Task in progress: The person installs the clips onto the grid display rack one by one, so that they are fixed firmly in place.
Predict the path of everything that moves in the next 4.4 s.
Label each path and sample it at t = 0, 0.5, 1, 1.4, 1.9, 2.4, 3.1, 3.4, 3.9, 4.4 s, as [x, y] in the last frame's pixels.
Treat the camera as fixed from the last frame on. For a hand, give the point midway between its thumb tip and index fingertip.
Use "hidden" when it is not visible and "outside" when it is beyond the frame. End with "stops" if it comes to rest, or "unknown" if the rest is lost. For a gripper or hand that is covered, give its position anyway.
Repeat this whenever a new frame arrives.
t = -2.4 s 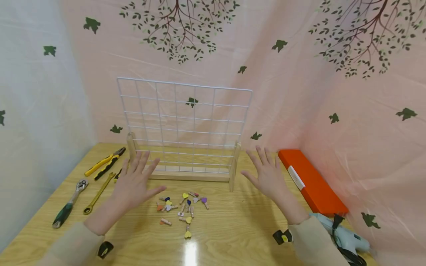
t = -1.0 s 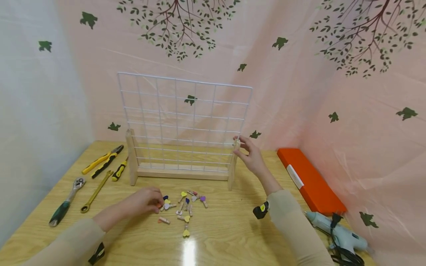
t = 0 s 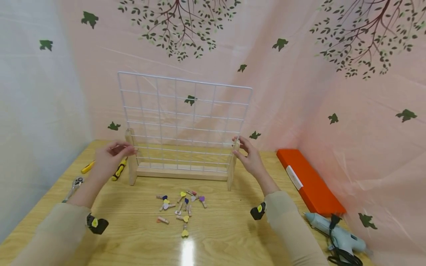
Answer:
orange heart wooden clip: [135, 150] [121, 127] [126, 126] stops
dark blue heart wooden clip: [162, 197] [162, 197] [162, 197] [162, 197] [162, 197] [164, 198] [149, 167] [133, 134] [119, 116] [124, 116]
left hand: [133, 148] [115, 123] [120, 122] [129, 131] [166, 188] [167, 200] [152, 166] [129, 132] [112, 113] [119, 115]

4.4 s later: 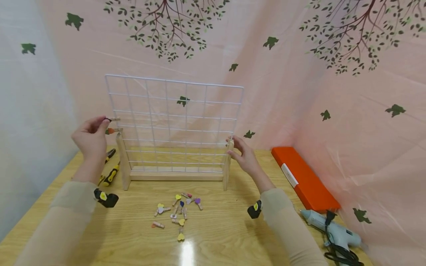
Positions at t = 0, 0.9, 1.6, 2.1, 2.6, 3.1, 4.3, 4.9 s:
orange heart wooden clip: [158, 225] [158, 225] [158, 228] [150, 184] [110, 121] [106, 104] stops
left hand: [108, 118] [161, 209] [158, 228] [151, 185] [106, 117] [100, 100] [145, 153] [164, 209]

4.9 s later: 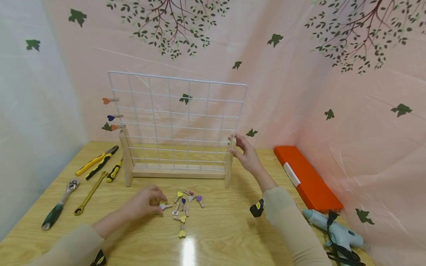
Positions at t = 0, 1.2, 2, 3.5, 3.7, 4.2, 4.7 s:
pale blue heart wooden clip: [165, 206] [152, 153] [100, 87] [106, 86] stops
yellow heart wooden clip: [162, 202] [162, 202] [162, 202] [162, 202] [162, 202] [161, 204] [152, 172]
left hand: [167, 207] [150, 153] [93, 83] [154, 178] [160, 196] [166, 204] [156, 169]

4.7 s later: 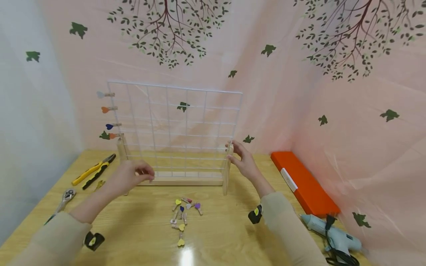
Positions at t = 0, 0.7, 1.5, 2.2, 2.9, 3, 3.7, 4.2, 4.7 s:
yellow heart wooden clip: [151, 178] [118, 77] stops
yellow heart wooden clip: [177, 204] [177, 204] [177, 204] [178, 202] [170, 165] [167, 151] [141, 77] stops
left hand: [154, 175] [117, 70] [141, 98] [182, 199] [173, 164] [169, 148] [141, 68] [141, 73] [159, 116]

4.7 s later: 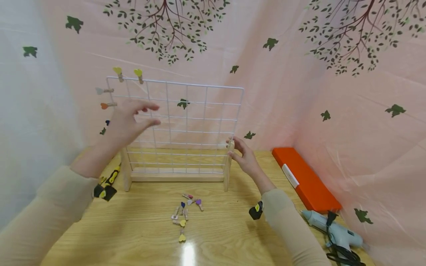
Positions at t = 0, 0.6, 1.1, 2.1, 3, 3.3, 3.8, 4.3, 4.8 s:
pale blue heart wooden clip: [176, 214] [176, 214] [176, 215] [168, 130] [161, 80] stops
left hand: [160, 114] [181, 202] [180, 218] [169, 127] [164, 74] [169, 83] [190, 178] [189, 236] [189, 239]

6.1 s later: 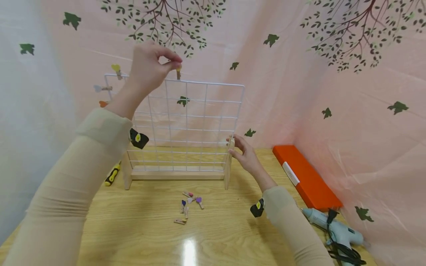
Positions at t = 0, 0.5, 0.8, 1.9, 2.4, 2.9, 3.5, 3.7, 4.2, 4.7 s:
yellow heart wooden clip: [180, 222] [180, 222] [180, 222] [184, 222] [185, 219] [186, 215] [193, 116] [198, 86] [203, 75] [202, 81]
left hand: [182, 63] [185, 70] [181, 83] [187, 223] [183, 223] [188, 213] [197, 111] [202, 79] [208, 67] [208, 73]

